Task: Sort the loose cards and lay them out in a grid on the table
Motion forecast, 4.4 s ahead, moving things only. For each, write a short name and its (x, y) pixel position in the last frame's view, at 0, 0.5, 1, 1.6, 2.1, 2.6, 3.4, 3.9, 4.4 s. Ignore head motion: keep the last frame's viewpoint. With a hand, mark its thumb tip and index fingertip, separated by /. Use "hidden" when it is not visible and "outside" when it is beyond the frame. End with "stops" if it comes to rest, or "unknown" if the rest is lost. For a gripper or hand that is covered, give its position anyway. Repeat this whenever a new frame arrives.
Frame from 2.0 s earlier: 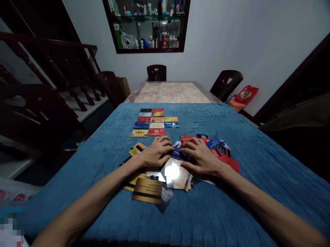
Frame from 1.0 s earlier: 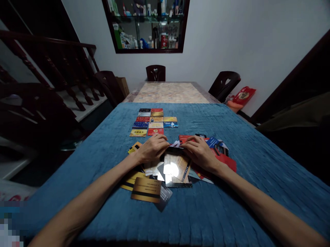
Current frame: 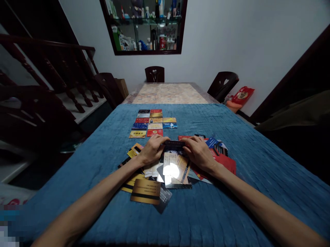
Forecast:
dark blue card: (174, 145) (173, 143) (171, 142) (160, 138) (147, 129) (138, 122) (137, 125) stops
left hand: (163, 145)/(170, 141) (161, 142)/(168, 138) (160, 141)/(167, 136) (155, 143)/(161, 131) (142, 135)/(148, 124) (134, 127)/(139, 120) (134, 130)/(138, 125) stops
right hand: (185, 146)/(178, 142) (182, 147)/(178, 140) (182, 145)/(177, 136) (172, 142)/(170, 133) (158, 136)/(156, 125) (147, 128)/(147, 119) (145, 130)/(147, 125) stops

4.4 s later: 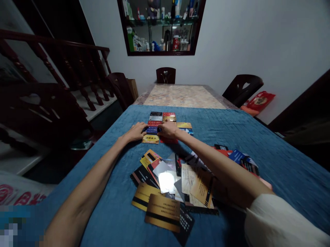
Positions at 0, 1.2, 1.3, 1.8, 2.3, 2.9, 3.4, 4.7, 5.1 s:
dark blue card: (152, 130) (159, 135) stops
orange-tan card with dark stripe: (199, 186) (199, 186) (199, 186) (207, 185) (195, 171) (190, 166) (188, 167) (189, 160) (190, 161)
left hand: (146, 133)/(150, 128) (172, 145)/(175, 139) (177, 151)/(180, 145) (206, 195)/(211, 187) (198, 193)/(200, 182) (185, 176)/(187, 168) (183, 174)/(186, 169) (178, 160)/(186, 156) (179, 162)/(188, 155)
right hand: (157, 134)/(159, 130) (193, 147)/(189, 145) (197, 149)/(193, 147) (204, 161)/(199, 158) (202, 175)/(197, 172) (201, 177)/(195, 170) (200, 177)/(195, 171) (205, 161)/(195, 156) (204, 162)/(194, 157)

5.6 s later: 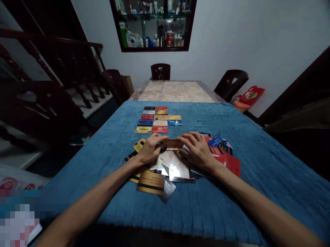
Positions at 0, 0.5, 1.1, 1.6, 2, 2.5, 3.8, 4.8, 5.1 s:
orange-tan card with dark stripe: (174, 143) (172, 141) (173, 139) (170, 136) (166, 126) (161, 115) stops
left hand: (162, 143)/(170, 138) (161, 142)/(169, 136) (162, 144)/(168, 134) (162, 141)/(167, 131) (157, 131)/(163, 123) (154, 120)/(157, 117) (155, 119)/(157, 119) (157, 121)/(158, 121) (158, 129)/(159, 129)
right hand: (181, 147)/(176, 139) (181, 144)/(176, 135) (181, 142)/(178, 134) (177, 139)/(175, 132) (172, 131)/(170, 123) (166, 120)/(165, 117) (166, 119)/(166, 119) (168, 121)/(166, 120) (172, 126)/(169, 126)

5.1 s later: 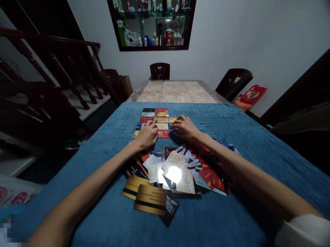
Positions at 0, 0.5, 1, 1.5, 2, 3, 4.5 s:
beige patterned card: (175, 165) (175, 165) (174, 164) (172, 160) (174, 156) (169, 149) (169, 146)
left hand: (158, 134)/(159, 133) (173, 161)/(174, 157) (175, 176)/(176, 162) (172, 167)/(171, 158) (172, 162)/(169, 163) (159, 149)/(166, 147) (158, 147)/(166, 144)
right hand: (173, 131)/(169, 130) (177, 155)/(172, 151) (177, 166)/(173, 157) (177, 167)/(173, 159) (179, 159)/(175, 158) (182, 148)/(176, 145) (179, 150)/(174, 142)

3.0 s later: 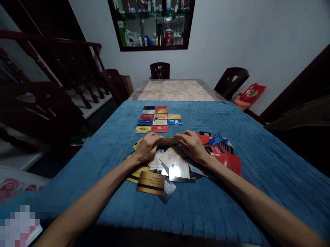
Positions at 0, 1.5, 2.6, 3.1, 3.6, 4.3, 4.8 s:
beige patterned card: (168, 142) (167, 140) (170, 139) (169, 139) (167, 134) (162, 120) (160, 120)
left hand: (159, 141)/(165, 140) (157, 140)/(164, 137) (160, 143)/(166, 132) (161, 144)/(166, 133) (160, 139)/(163, 130) (154, 124)/(157, 123) (153, 125)/(155, 124)
right hand: (179, 140)/(173, 138) (176, 142)/(172, 136) (179, 142)/(175, 134) (177, 145)/(174, 135) (176, 139)/(172, 132) (169, 127)/(168, 123) (166, 126)/(167, 124)

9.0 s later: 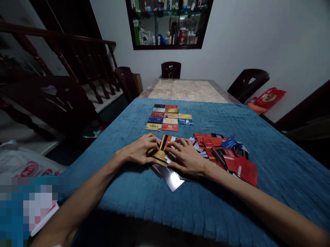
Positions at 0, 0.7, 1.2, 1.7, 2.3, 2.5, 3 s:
gold card with black stripe: (160, 158) (158, 157) (156, 155) (155, 152) (160, 148) (160, 147) (162, 143)
right hand: (166, 166)/(164, 153) (163, 170)/(161, 155) (162, 164)/(160, 160) (165, 150)/(161, 151) (167, 149)/(163, 147) (168, 149)/(163, 147) (171, 144)/(166, 139)

